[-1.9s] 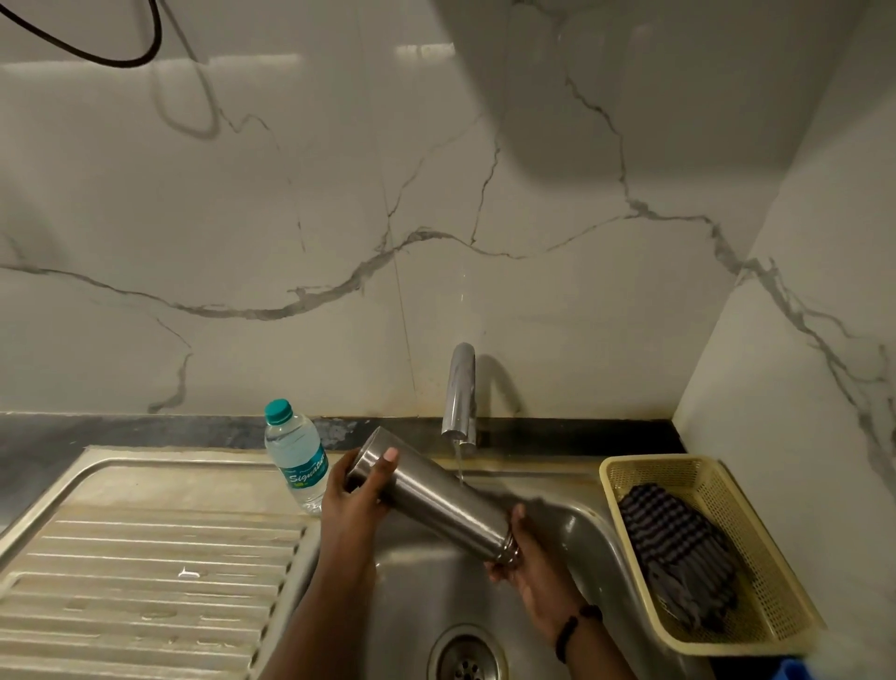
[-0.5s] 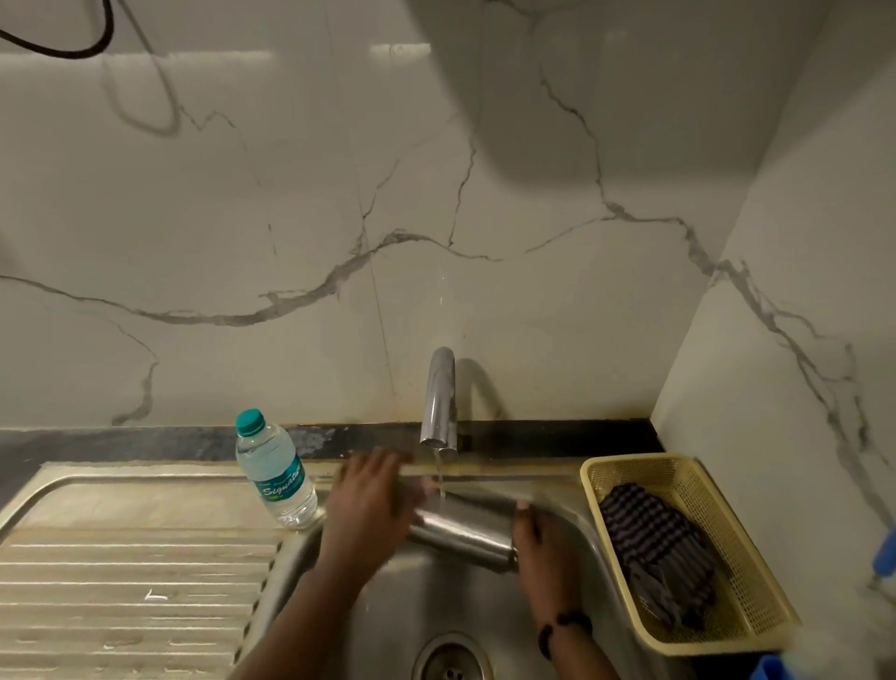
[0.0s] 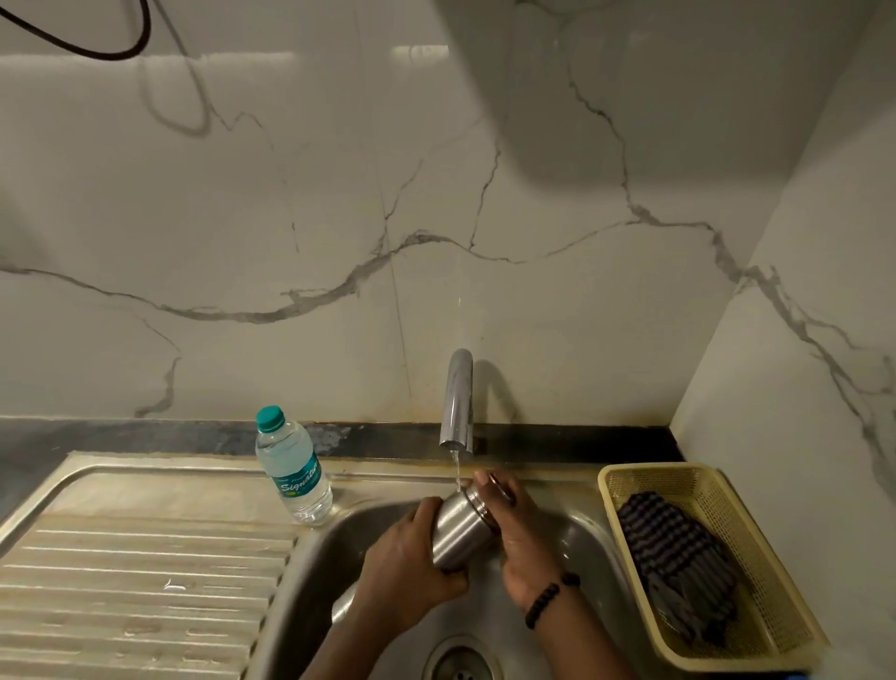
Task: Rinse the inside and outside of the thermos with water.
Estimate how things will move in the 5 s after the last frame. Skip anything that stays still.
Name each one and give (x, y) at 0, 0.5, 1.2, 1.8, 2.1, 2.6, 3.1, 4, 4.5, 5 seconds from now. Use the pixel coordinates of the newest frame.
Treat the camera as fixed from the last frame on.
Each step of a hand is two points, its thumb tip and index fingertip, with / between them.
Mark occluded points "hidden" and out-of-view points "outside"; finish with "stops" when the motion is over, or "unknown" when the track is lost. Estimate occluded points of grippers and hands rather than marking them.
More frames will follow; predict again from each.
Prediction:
stainless steel thermos: (424, 552) (420, 566) (434, 568) (412, 588) (408, 574) (390, 539) (338, 547) (341, 525) (327, 548) (216, 554)
left hand: (474, 572)/(454, 500) (466, 575)/(441, 507) (477, 585)/(442, 531) (421, 530)/(413, 561) (387, 537)/(419, 566) (408, 596)/(367, 523) (380, 549)/(316, 510) (384, 531)/(320, 486) (372, 555)/(300, 513) (149, 562)/(155, 529)
right hand: (467, 478)/(475, 476) (452, 494)/(444, 479) (458, 484)/(463, 490) (430, 538)/(436, 559) (427, 618)/(411, 507) (360, 567)/(390, 472) (460, 440)/(458, 441) (476, 437)/(473, 443) (327, 625)/(334, 515) (181, 614)/(224, 514)

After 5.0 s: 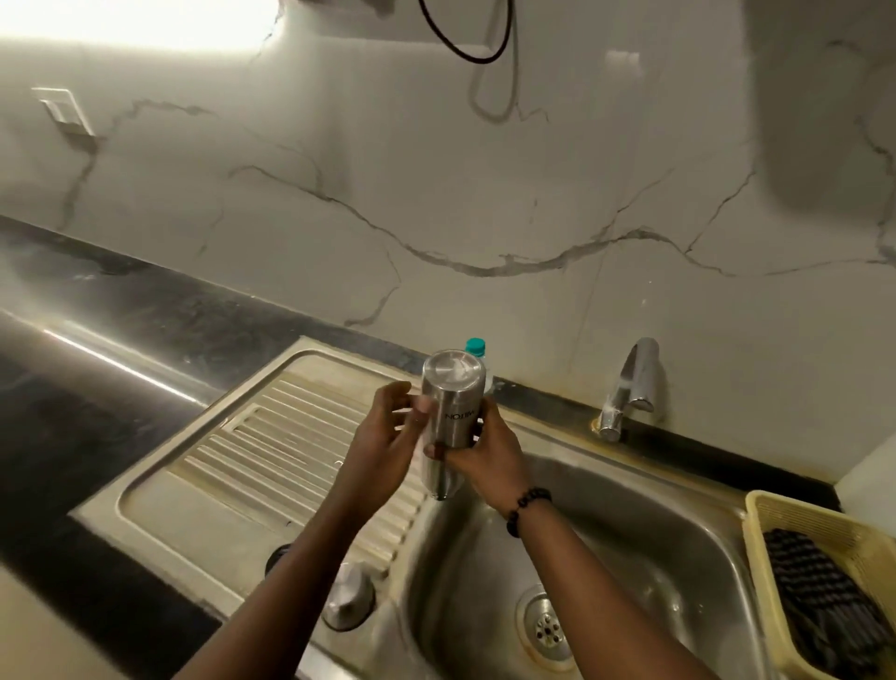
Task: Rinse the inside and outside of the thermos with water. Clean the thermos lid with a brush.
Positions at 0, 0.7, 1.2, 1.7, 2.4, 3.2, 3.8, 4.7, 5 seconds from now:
stainless steel thermos: (449, 421) (386, 415) stops
steel cup-shaped thermos lid: (347, 596) (347, 596) (347, 596) (347, 596) (348, 597) (489, 538) (577, 524) (607, 570) (637, 554)
left hand: (433, 402)/(418, 389) (302, 465)/(305, 466) (290, 471)/(293, 472) (329, 472)/(332, 465) (351, 599)/(375, 534) (498, 547)/(487, 504) (587, 517)/(592, 505) (597, 566)/(608, 562) (626, 550)/(633, 544)
right hand: (424, 449)/(457, 397) (361, 444)/(396, 401) (368, 455)/(408, 400) (419, 500)/(447, 480) (482, 559)/(505, 536) (558, 536)/(562, 505) (585, 567)/(602, 472) (757, 634)/(815, 586) outside

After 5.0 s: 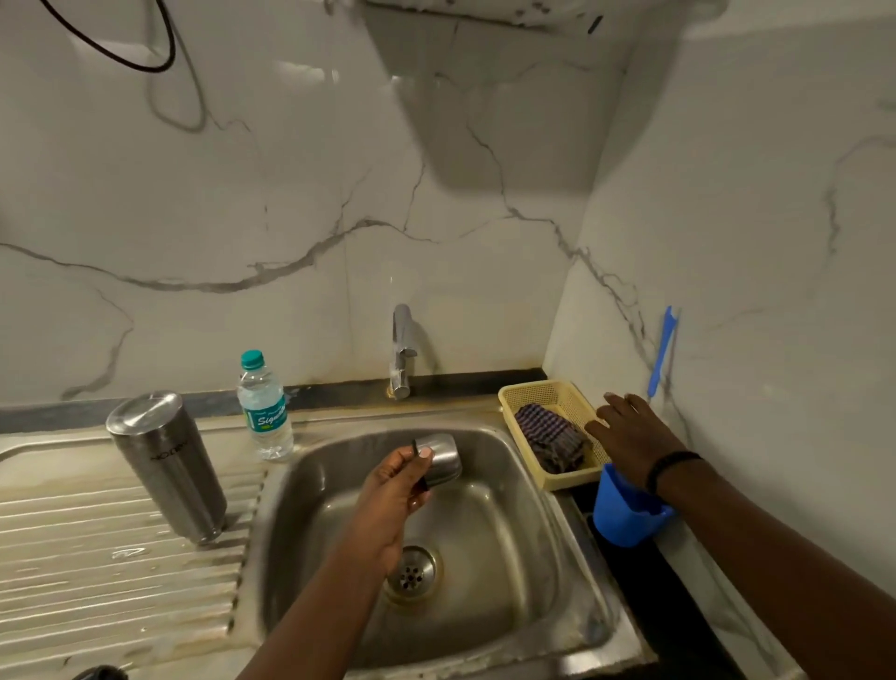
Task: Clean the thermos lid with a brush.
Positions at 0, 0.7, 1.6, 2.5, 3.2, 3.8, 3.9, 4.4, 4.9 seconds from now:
steel cup-shaped thermos lid: (437, 458) (456, 449) (393, 416) (399, 414) (387, 405) (384, 397) (382, 390) (378, 399) (371, 401)
blue and white bottle brush: (655, 397) (711, 392) (518, 437) (504, 440) (493, 428) (491, 429) (497, 429) (493, 437) (505, 435)
left hand: (428, 459)/(432, 453) (445, 448)/(450, 441) (382, 414)/(391, 408) (392, 406)/(397, 405) (371, 383)/(386, 380) (365, 374)/(396, 373) (377, 370)/(394, 367) (352, 381)/(387, 375) (325, 375)/(371, 373)
right hand: (618, 442)/(598, 424) (641, 408)/(640, 392) (457, 421)/(462, 401) (452, 420)/(454, 416) (455, 419)/(453, 410) (447, 420)/(442, 401) (451, 414)/(449, 400) (442, 424)/(440, 409) (447, 425)/(450, 417)

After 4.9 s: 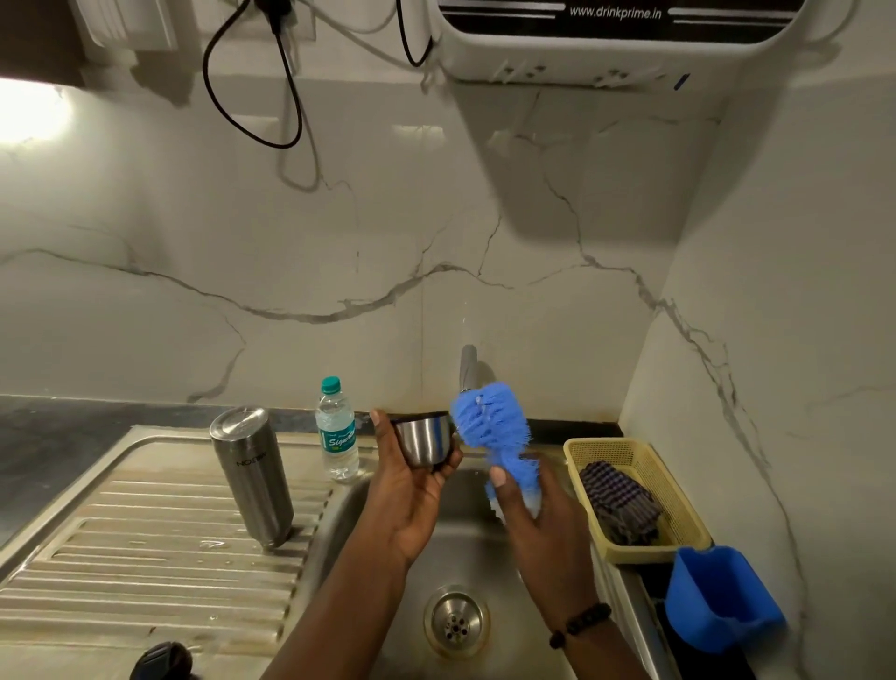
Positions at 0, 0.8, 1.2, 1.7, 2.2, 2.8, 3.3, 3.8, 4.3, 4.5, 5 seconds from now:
steel cup-shaped thermos lid: (423, 439) (439, 438) (429, 395) (437, 416) (466, 396) (464, 409) (465, 418) (467, 405) (449, 399) (451, 392) (464, 388)
blue and white bottle brush: (519, 495) (553, 490) (500, 492) (517, 492) (536, 507) (581, 465) (555, 465) (552, 462) (541, 459) (539, 461) (548, 468)
left hand: (382, 409)/(427, 411) (434, 392)/(450, 408) (406, 369)/(438, 366) (452, 387)/(443, 409) (471, 408)/(463, 394) (495, 440)/(453, 380) (497, 445)/(467, 381) (491, 435)/(463, 381) (469, 398)/(457, 381) (445, 388)/(459, 381) (430, 384)/(464, 386)
right hand: (491, 473)/(496, 465) (460, 466)/(466, 440) (476, 424)/(459, 447) (487, 450)/(482, 451) (505, 443)/(495, 471) (556, 436)/(555, 439) (529, 433)/(538, 429) (533, 428)/(526, 432) (522, 427)/(518, 426) (520, 423)/(514, 421) (527, 431)/(524, 426)

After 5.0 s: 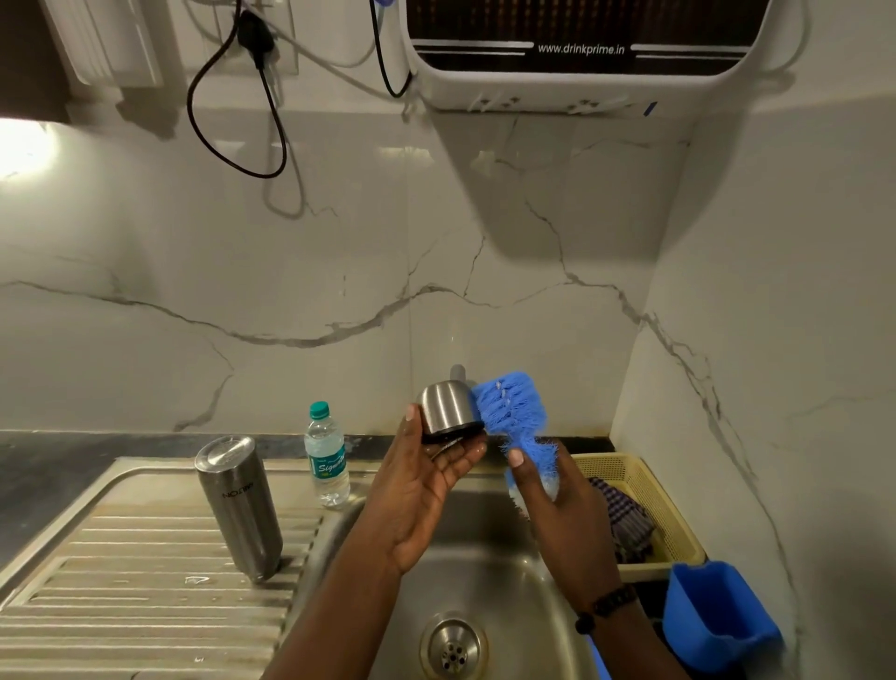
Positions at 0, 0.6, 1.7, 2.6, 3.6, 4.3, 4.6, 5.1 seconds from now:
steel cup-shaped thermos lid: (451, 411) (443, 429) (446, 423) (418, 391) (458, 410) (424, 403) (438, 427) (426, 396)
blue and white bottle brush: (536, 489) (523, 491) (549, 500) (521, 511) (532, 476) (508, 479) (490, 487) (540, 475)
left hand: (416, 408)/(452, 407) (420, 408)/(470, 413) (431, 416)/(456, 408) (442, 415)/(404, 374) (455, 399)/(464, 385) (398, 386)/(445, 385) (429, 388)/(444, 405) (442, 399)/(418, 379)
right hand: (514, 452)/(511, 447) (499, 465)/(497, 446) (525, 470)/(528, 465) (491, 481)/(502, 457) (491, 455)/(492, 457) (478, 448)/(482, 438) (448, 465)/(458, 454) (520, 423)/(509, 448)

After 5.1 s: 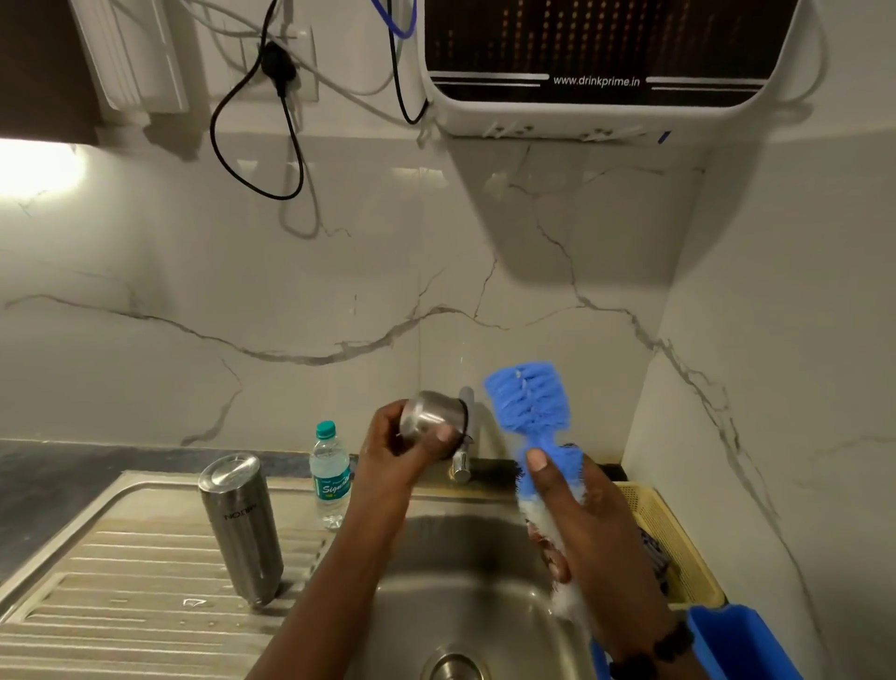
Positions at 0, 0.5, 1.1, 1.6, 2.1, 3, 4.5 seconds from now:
steel cup-shaped thermos lid: (434, 422) (452, 462) (494, 493) (484, 478) (481, 468) (522, 544) (518, 564)
blue and white bottle brush: (552, 513) (545, 503) (581, 523) (575, 563) (568, 556) (700, 552) (760, 623)
left hand: (450, 427)/(426, 404) (491, 483)/(448, 436) (514, 510)/(483, 463) (484, 453)/(492, 456) (460, 425)/(501, 449) (526, 526)/(523, 541) (541, 571)/(513, 554)
right hand: (531, 457)/(519, 482) (512, 470)/(527, 463) (551, 493)/(570, 488) (516, 516)/(529, 470) (518, 502)/(511, 526) (637, 550)/(628, 505) (682, 581)/(672, 547)

